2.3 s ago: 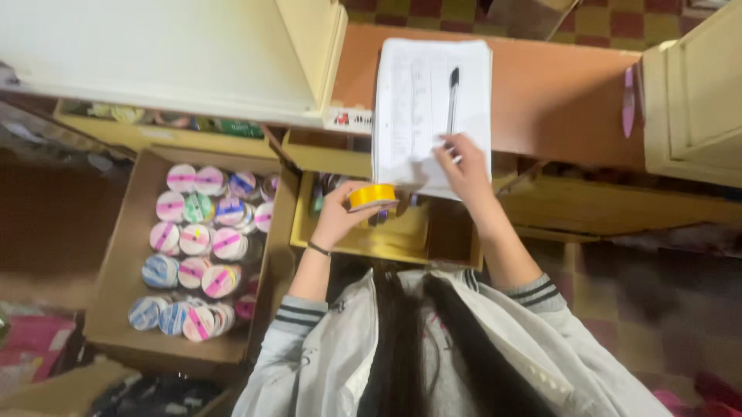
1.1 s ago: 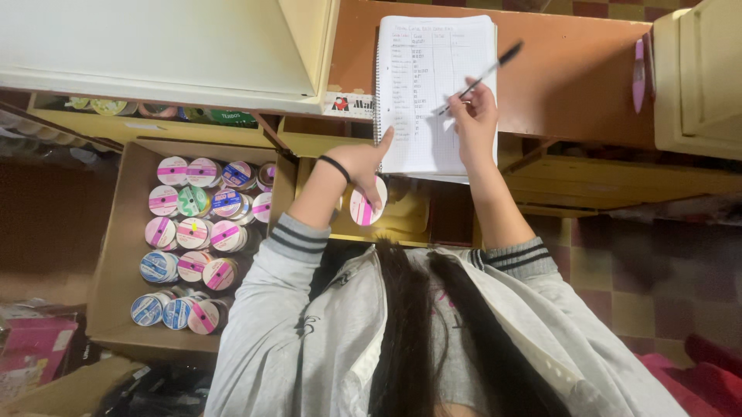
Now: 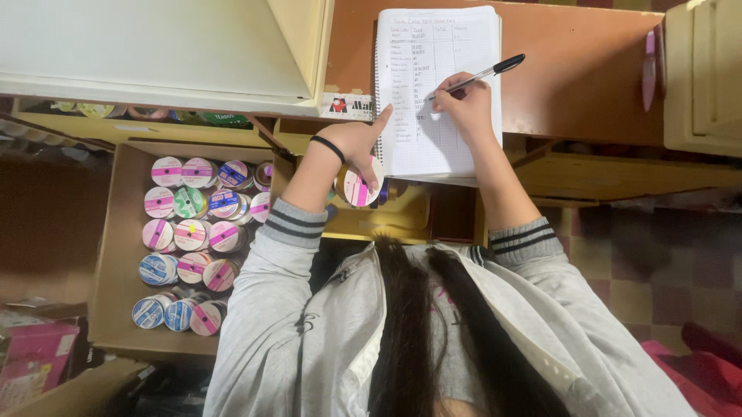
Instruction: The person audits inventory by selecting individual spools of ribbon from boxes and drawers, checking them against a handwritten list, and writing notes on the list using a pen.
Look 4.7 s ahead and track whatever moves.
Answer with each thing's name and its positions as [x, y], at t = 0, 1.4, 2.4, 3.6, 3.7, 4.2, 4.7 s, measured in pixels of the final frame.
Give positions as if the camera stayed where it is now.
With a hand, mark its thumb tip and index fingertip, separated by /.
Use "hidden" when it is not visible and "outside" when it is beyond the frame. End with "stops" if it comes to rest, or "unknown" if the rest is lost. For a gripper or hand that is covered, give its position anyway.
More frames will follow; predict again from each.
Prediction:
black-capped ballpoint pen: [475, 78] [468, 104] stops
yellow ribbon spool: [362, 183] [315, 214] [215, 261] [231, 231] stops
left hand: [372, 192]/[389, 105] [304, 220]/[290, 203] [213, 326]/[221, 326] [212, 308]/[214, 308] [222, 288]/[221, 289] [321, 224]/[321, 224] [357, 223]/[355, 222]
right hand: [440, 94]/[439, 93] [380, 169]/[381, 158] [210, 267]/[220, 259] [210, 243]/[212, 233] [228, 229]/[227, 221] [385, 210]/[384, 205] [433, 225]/[432, 223]

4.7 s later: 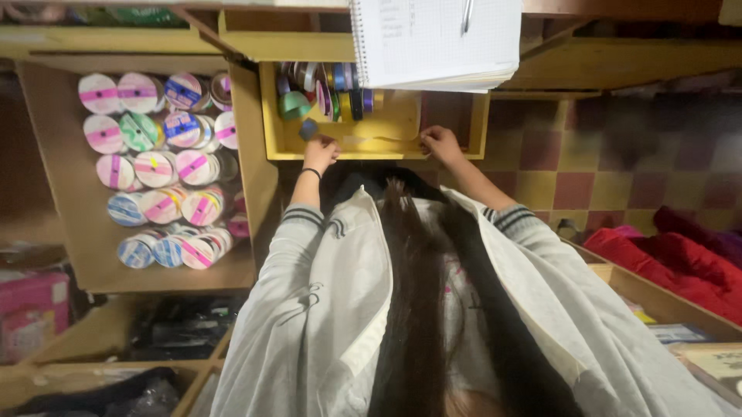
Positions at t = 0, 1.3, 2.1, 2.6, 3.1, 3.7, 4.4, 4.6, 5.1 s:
black-capped ballpoint pen: [467, 14] [467, 14] [467, 14] outside outside outside outside outside outside
gold ribbon spool: [378, 100] [375, 103] [349, 114] [356, 100] [352, 74] outside outside stops
left hand: [338, 141]/[336, 139] [335, 137]/[321, 123] [371, 149]/[336, 67] [380, 136]/[354, 51] [379, 114]/[346, 30] outside outside outside outside
right hand: [422, 137]/[421, 135] [385, 114]/[390, 119] [427, 52]/[428, 61] outside outside outside outside outside outside

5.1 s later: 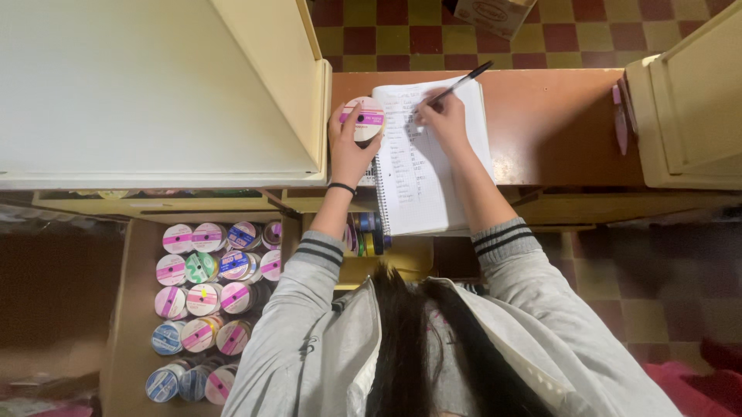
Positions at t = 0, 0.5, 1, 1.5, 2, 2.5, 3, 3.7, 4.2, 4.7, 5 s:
black-capped ballpoint pen: [452, 88] [446, 132] [436, 163] stops
gold ribbon spool: [362, 118] [361, 134] [297, 280] [242, 325] [234, 299] [224, 306] stops
purple ribbon spool: [383, 243] [383, 243] [383, 243] [383, 243] [383, 243] [383, 243] [383, 243] [383, 243] [383, 246] [392, 269] [401, 289]
left hand: [381, 138]/[359, 106] [382, 151]/[345, 121] [319, 293]/[271, 281] [265, 347]/[223, 339] [239, 379]/[216, 380] [239, 371]/[222, 369] [305, 300]/[297, 291] [358, 294]/[351, 284] [347, 320]/[331, 305] [389, 283]/[362, 257] [400, 285]/[374, 246]
right hand: [419, 111]/[425, 93] [437, 163]/[441, 147] [315, 286]/[315, 271] [251, 326]/[257, 318] [237, 302]/[245, 297] [228, 313]/[236, 306] [333, 291]/[333, 287] [393, 253]/[399, 251] [385, 246]/[391, 245] [400, 277]/[402, 276] [412, 285]/[407, 276]

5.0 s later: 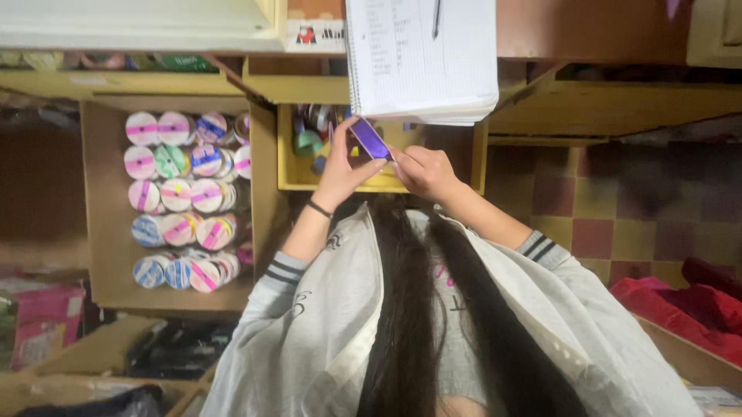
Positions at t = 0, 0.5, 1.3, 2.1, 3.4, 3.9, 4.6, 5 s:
black-capped ballpoint pen: [437, 16] [437, 16] [437, 16] [437, 16] [437, 16] [437, 16] outside outside
purple ribbon spool: [370, 139] [350, 147] [362, 141] [360, 141] [360, 141] [332, 111] [336, 88] [343, 99]
left hand: [382, 164]/[355, 118] [370, 175]/[340, 119] [375, 167]/[341, 105] [370, 165]/[345, 113] [375, 169]/[346, 105] [338, 143]/[319, 69] [337, 118]/[340, 49] [345, 134]/[340, 59]
right hand: [396, 165]/[391, 154] [372, 164]/[372, 154] [379, 159]/[376, 138] [374, 162]/[365, 150] [380, 171]/[387, 115] [433, 35]/outside [442, 17]/outside [442, 10]/outside

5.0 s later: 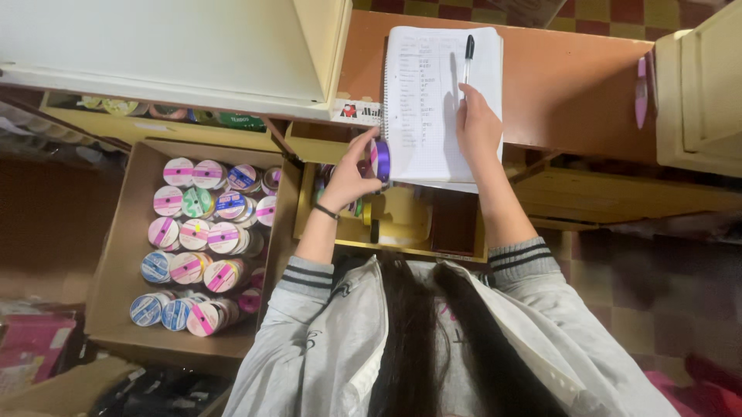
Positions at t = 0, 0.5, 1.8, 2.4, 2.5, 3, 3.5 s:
black-capped ballpoint pen: [466, 70] [472, 76] [490, 143] [474, 152] [475, 152] [475, 156] [475, 112]
purple ribbon spool: [380, 160] [375, 185] [402, 204] stops
left hand: [378, 189]/[381, 129] [370, 207]/[392, 156] [402, 225]/[407, 190] [402, 222]/[403, 185] [401, 224]/[404, 186] stops
right hand: [464, 103]/[460, 88] [472, 104]/[485, 81] [449, 131]/[457, 130] [435, 146]/[436, 142] [434, 146]/[435, 142] [432, 148]/[434, 145] [451, 129]/[475, 100]

